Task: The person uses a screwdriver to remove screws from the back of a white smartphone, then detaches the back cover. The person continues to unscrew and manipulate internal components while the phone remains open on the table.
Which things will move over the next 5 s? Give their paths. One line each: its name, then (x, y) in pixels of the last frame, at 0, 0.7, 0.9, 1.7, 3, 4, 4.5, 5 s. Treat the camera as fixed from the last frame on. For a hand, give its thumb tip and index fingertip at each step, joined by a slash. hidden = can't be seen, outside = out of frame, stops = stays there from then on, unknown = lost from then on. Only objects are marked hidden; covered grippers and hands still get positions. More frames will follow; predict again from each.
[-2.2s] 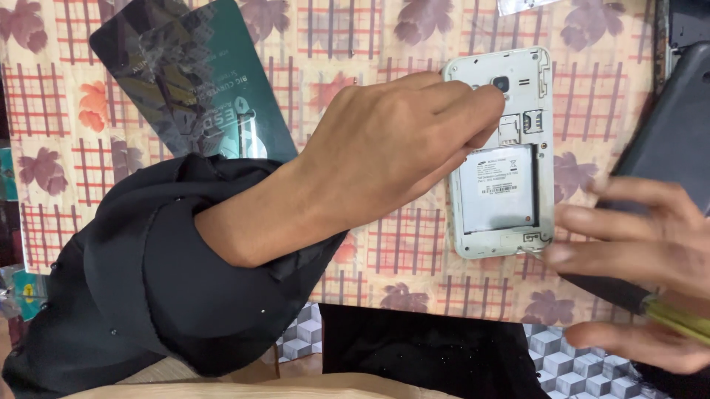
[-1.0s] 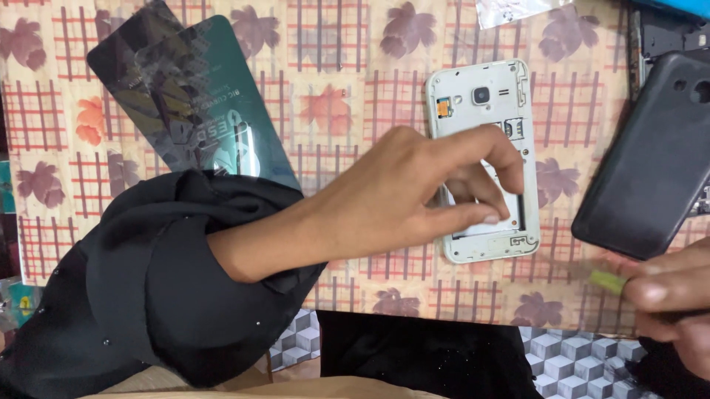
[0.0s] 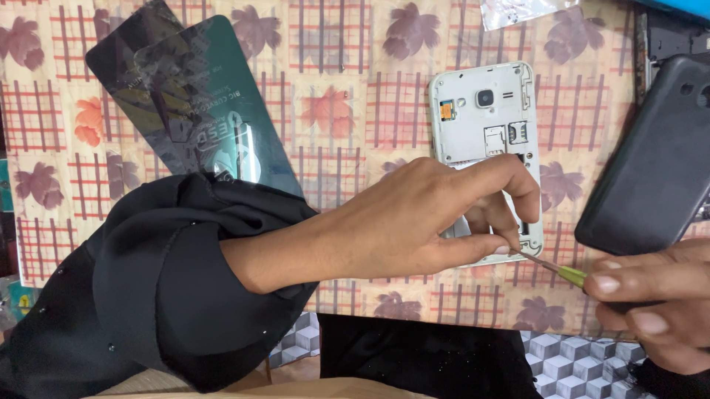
green and black screwdriver: (635, 299) (636, 315) (632, 300) (659, 303) (656, 280) (665, 285) (652, 288) (670, 284)
left hand: (500, 242)/(515, 213) (489, 246)/(517, 207) (495, 234)/(519, 196) (490, 209)/(513, 173) (416, 29)/(430, 28) (325, 87)/(325, 66) (332, 83)/(330, 75) (326, 65)/(326, 80)
right hand: (628, 298)/(612, 277) (623, 338)/(640, 335) (613, 314)/(627, 323) (609, 281)/(623, 299) (608, 302)/(599, 266) (600, 279)/(601, 266) (589, 284)/(592, 257) (599, 283)/(607, 265)

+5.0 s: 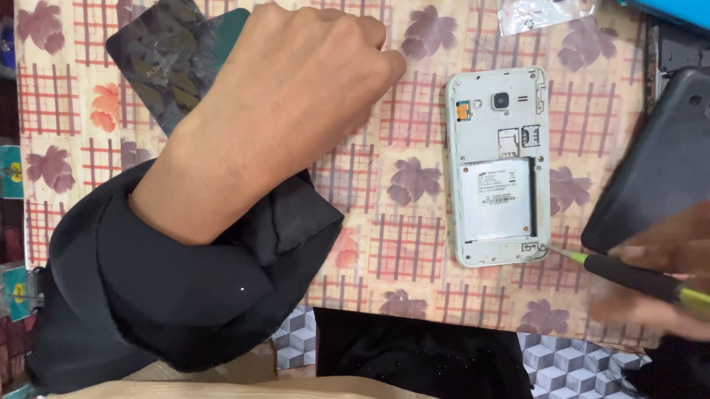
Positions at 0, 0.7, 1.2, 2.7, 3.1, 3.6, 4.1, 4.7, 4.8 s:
green and black screwdriver: (677, 293) (682, 273) (659, 303) (650, 304) (647, 296) (650, 164) (660, 115) (653, 90) (655, 94)
left hand: (349, 60)/(348, 75) (469, 144)/(473, 138) (482, 180)/(490, 173) (506, 239)/(530, 193) (501, 234)/(539, 188) (475, 63)/(485, 48) (448, 20)/(462, 13) (441, 24)/(463, 1) (439, 24)/outside
right hand: (604, 290)/(614, 272) (605, 293)/(609, 262) (597, 302)/(583, 280) (621, 294)/(622, 271) (622, 279)/(624, 257) (610, 171)/(625, 137) (615, 131)/(629, 106) (600, 120)/(606, 90) (587, 112)/(580, 93)

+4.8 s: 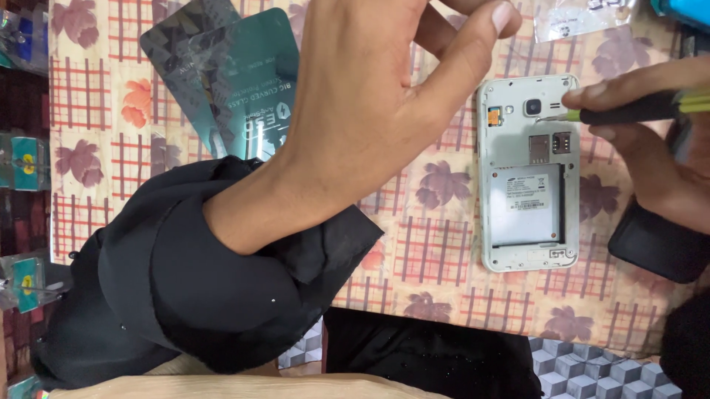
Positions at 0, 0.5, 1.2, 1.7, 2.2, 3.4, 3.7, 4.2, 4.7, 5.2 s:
white smartphone: (529, 173) (529, 173) (529, 173) (529, 173) (532, 167) (542, 161) (542, 160) (534, 160) (532, 161) (529, 164)
green and black screwdriver: (671, 104) (630, 94) (648, 60) (626, 115) (647, 73) (654, 67) (663, 55) (682, 126) (668, 131) (667, 139)
left hand: (468, 31)/(487, 8) (400, 31)/(402, 12) (381, 57)/(373, 36) (448, 80)/(465, 60) (456, 114)/(481, 96) (490, 123)/(523, 79) (492, 127)/(521, 85) (493, 147)/(517, 94) (496, 153)/(519, 97) (491, 152)/(521, 79)
right hand: (603, 121)/(596, 103) (576, 123)/(577, 103) (572, 124)/(589, 84) (571, 117)/(611, 67) (566, 135)/(590, 86) (574, 122)/(606, 51) (581, 102)/(616, 65) (582, 169)/(627, 111) (563, 168)/(607, 114) (574, 171)/(601, 126)

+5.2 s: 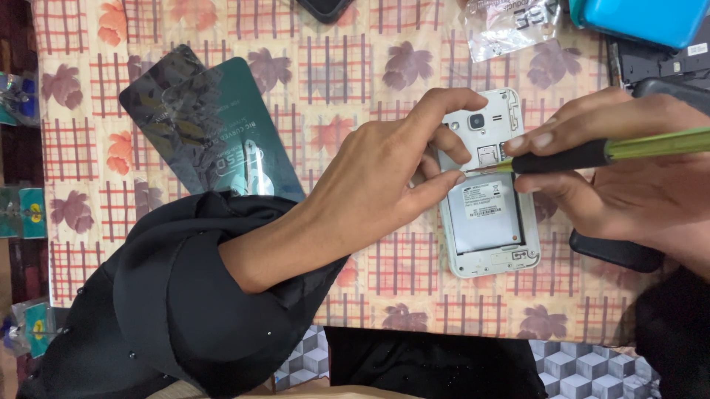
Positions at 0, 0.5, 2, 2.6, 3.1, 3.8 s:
green and black screwdriver: (608, 151) (654, 42) (593, 58) (604, 53) (619, 28) (617, 28)
left hand: (455, 172)/(472, 104) (452, 171)/(467, 98) (437, 117)/(431, 36) (443, 119)/(438, 39) (308, 82)/(281, 32) (248, 39)/outside
right hand: (533, 185)/(548, 143) (587, 79)/(599, 61) (533, 104)/(551, 63) (539, 92)/(564, 58) (559, 94)/(569, 72) (554, 84)/(573, 64)

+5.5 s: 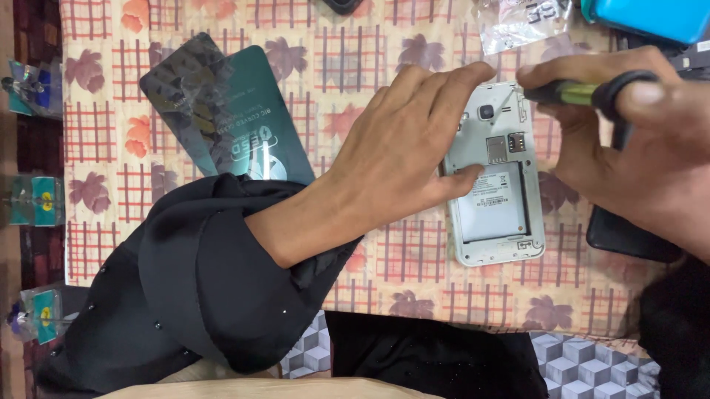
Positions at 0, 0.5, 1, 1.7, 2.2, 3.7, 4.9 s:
white smartphone: (493, 174) (488, 178) (486, 175) (502, 224) (479, 178) (482, 187) (502, 207)
green and black screwdriver: (577, 94) hidden hidden (591, 69) (547, 98) hidden (604, 138)
black phone back cover: (637, 227) (637, 227) (545, 190) (480, 164) (481, 178) (485, 189) (517, 208)
left hand: (475, 173)/(483, 65) (471, 173)/(485, 70) (470, 171)/(484, 68) (495, 175)/(467, 67) (474, 194)/(471, 86) (473, 218)/(459, 90) (506, 183)/(532, 88)

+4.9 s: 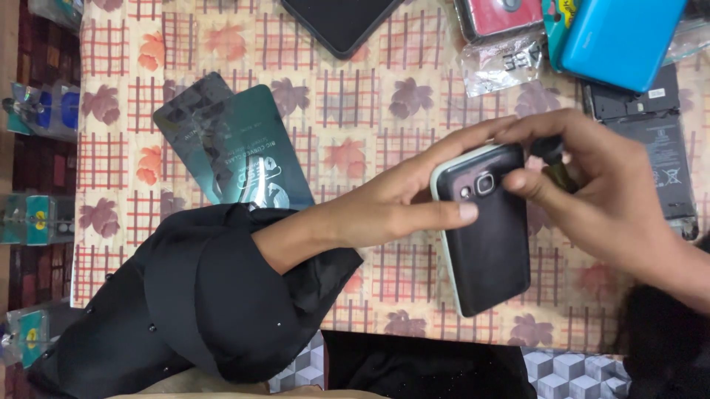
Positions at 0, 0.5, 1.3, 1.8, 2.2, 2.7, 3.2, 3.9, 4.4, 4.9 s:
white smartphone: (472, 228) (476, 221) (441, 204) (441, 202) (447, 212) (469, 233) (466, 250) (458, 228) (489, 227) (477, 194)
green and black screwdriver: (557, 168) (506, 186) hidden hidden (528, 263) (566, 266) (553, 213) (494, 321) (581, 299) (690, 60)
black phone back cover: (486, 229) (491, 212) (461, 189) (451, 191) (456, 199) (497, 239) (493, 248) (496, 211) (507, 178) (619, 140)
left hand: (474, 207)/(496, 125) (468, 227)/(465, 112) (447, 172)/(433, 106) (439, 153)/(415, 90) (455, 189)/(426, 105) (488, 323)/(469, 187) (501, 312)/(456, 177) (514, 270)/(472, 192) (518, 301)/(475, 196) (466, 187)/(462, 143)
right hand: (504, 182)/(508, 135) (486, 212)/(481, 146) (477, 262)/(472, 174) (528, 279)/(490, 209) (519, 271)/(490, 212) (500, 267)/(490, 218) (500, 241)/(508, 172) (481, 293)/(473, 208) (538, 258)/(520, 169) (641, 61)/(606, 37)

